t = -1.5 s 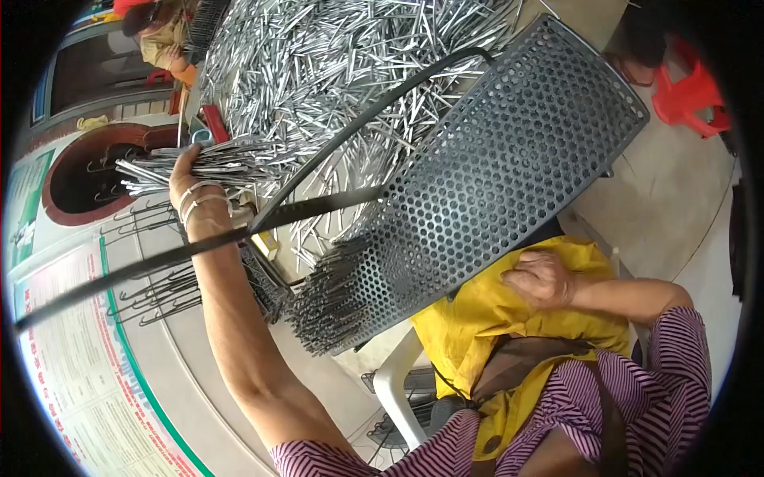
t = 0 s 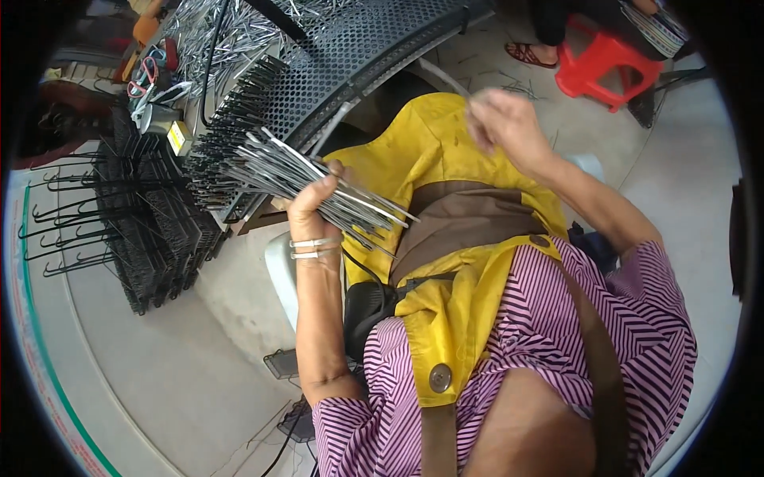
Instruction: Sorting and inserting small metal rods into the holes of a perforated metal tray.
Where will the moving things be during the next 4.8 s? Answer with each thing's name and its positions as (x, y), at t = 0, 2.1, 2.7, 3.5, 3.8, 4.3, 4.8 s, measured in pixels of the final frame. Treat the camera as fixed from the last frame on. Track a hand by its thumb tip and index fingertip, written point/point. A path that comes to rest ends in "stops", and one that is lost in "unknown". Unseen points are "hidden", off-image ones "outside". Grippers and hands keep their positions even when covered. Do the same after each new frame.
bundle of thin metal rods: (316, 191) (355, 176) (368, 176) (350, 178) (354, 178) (345, 175) (343, 177)
left hand: (327, 181)/(321, 160) (386, 179)/(369, 161) (394, 175)/(381, 163) (382, 186)/(376, 170) (384, 187)/(380, 172) (377, 186)/(370, 168) (372, 188)/(364, 167)
right hand: (473, 107)/(470, 121) (295, 103)/(302, 93) (291, 127)/(285, 124) (277, 34)/(287, 29) (274, 42)/(286, 35) (248, 70)/(244, 72) (254, 85)/(268, 73)

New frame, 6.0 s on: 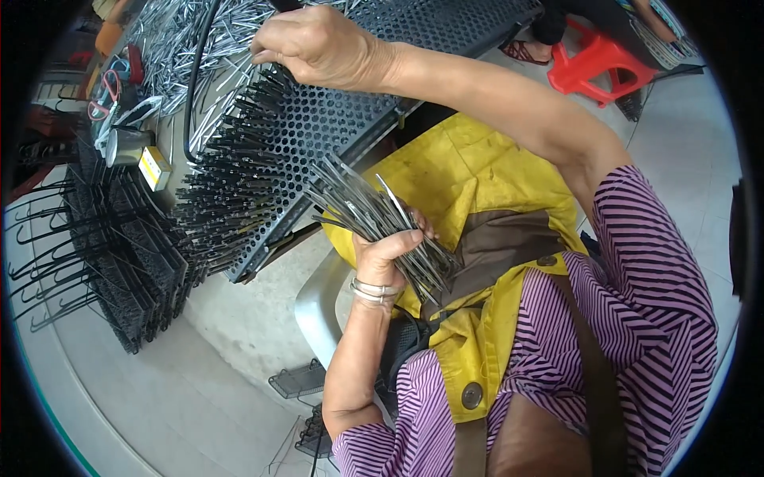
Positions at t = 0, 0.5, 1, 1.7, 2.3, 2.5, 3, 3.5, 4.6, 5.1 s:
thin metal rod: hidden hidden hidden (395, 216) (382, 160) (305, 85) (266, 103) hidden hidden hidden
left hand: (419, 239)/(407, 213) (415, 239)/(399, 203) (415, 239)/(401, 212) (409, 236)/(394, 202) (420, 243)/(401, 210) stops
right hand: (262, 53)/(262, 51) (270, 37)/(269, 39) (276, 81)/(275, 82) (378, 199)/(376, 189) (357, 105)/(359, 100) (299, 40)/(304, 38) (243, 90)/(249, 82) (365, 192)/(363, 171) (238, 116)/(241, 108) (254, 141)/(261, 135)

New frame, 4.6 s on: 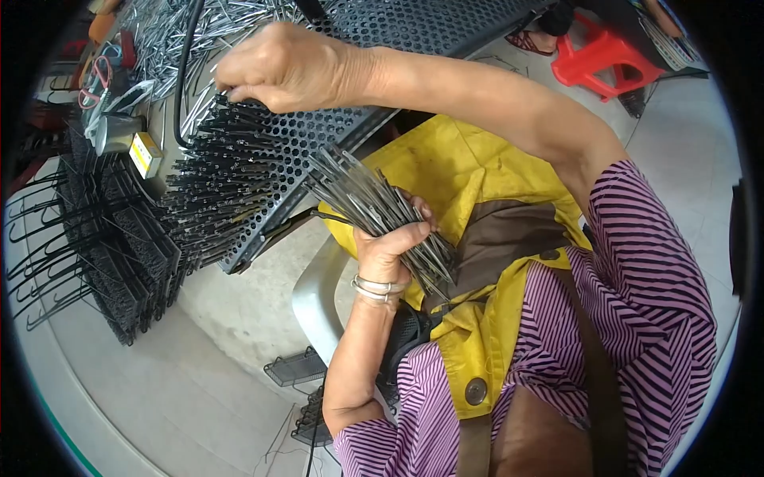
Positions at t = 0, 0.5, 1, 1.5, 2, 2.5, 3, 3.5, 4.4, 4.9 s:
thin metal rod: hidden hidden (364, 160) (241, 97) (237, 112) hidden hidden hidden hidden hidden
thin metal rod: hidden hidden hidden hidden hidden hidden (344, 130) (253, 100) hidden hidden
thin metal rod: hidden hidden hidden hidden hidden hidden hidden hidden (281, 72) (256, 97)
right hand: (231, 97)/(234, 87) (248, 123)/(255, 116) (338, 131)/(330, 122) (232, 75)/(226, 73) (230, 92)/(223, 95) (267, 106)/(263, 104) (321, 94)/(323, 90) (253, 89)/(263, 80) (275, 35)/(284, 35) (245, 68)/(252, 67)

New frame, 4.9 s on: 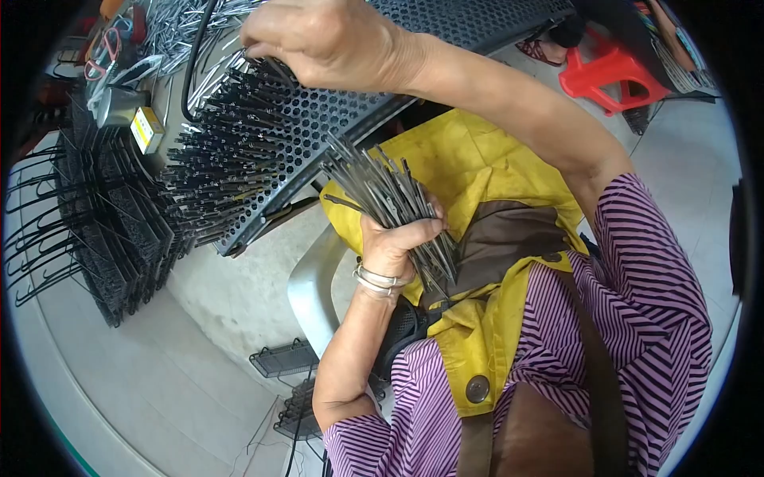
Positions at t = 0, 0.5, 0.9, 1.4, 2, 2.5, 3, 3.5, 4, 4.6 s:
pair of thin metal rods: hidden hidden (352, 180) (314, 64) (299, 71) (290, 78) (276, 81) hidden hidden hidden
right hand: (268, 40)/(276, 39) (274, 73)/(278, 74) (325, 151)/(338, 150) (308, 9)/(316, 26) (290, 26)/(299, 39) (288, 35)/(318, 32) (245, 60)/(262, 52) (238, 87)/(239, 80) (258, 90)/(256, 89) (262, 75)/(271, 74)

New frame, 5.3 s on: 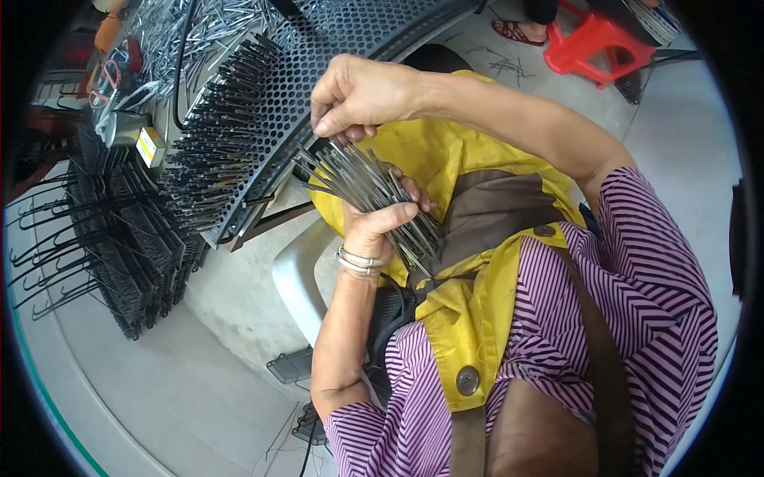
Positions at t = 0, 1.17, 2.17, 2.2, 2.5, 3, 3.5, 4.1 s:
thin metal rod: (347, 161) (258, 69) hidden hidden hidden hidden hidden hidden
thin metal rod: hidden (390, 170) (373, 170) (374, 170) (369, 161) (255, 85) hidden hidden
left hand: (412, 210)/(399, 170) (417, 209)/(400, 173) (403, 200)/(386, 170) (402, 199)/(385, 170) (403, 200)/(387, 173) (408, 198)/(390, 171) stops
right hand: (318, 133)/(321, 136) (251, 39)/(254, 36) (297, 120)/(307, 110) (316, 129)/(327, 122) (342, 122)/(349, 124) (242, 60)/(243, 54) (236, 89)/(241, 83) (321, 167)/(315, 153)

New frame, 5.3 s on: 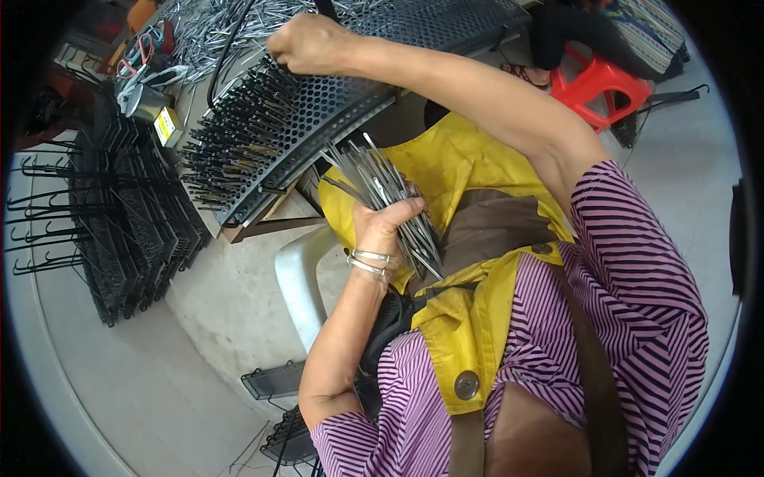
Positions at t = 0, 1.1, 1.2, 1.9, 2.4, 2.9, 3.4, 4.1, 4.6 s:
small bunch of thin metal rods: hidden hidden hidden hidden hidden (329, 76) (315, 60) (296, 76) hidden
right hand: (280, 55)/(282, 52) (311, 23)/(312, 25) (299, 30)/(301, 29) (296, 85)/(304, 75) (338, 163)/(349, 156) (330, 42)/(331, 48) (315, 31)/(312, 31) (282, 64)/(293, 63) (283, 82)/(302, 72)

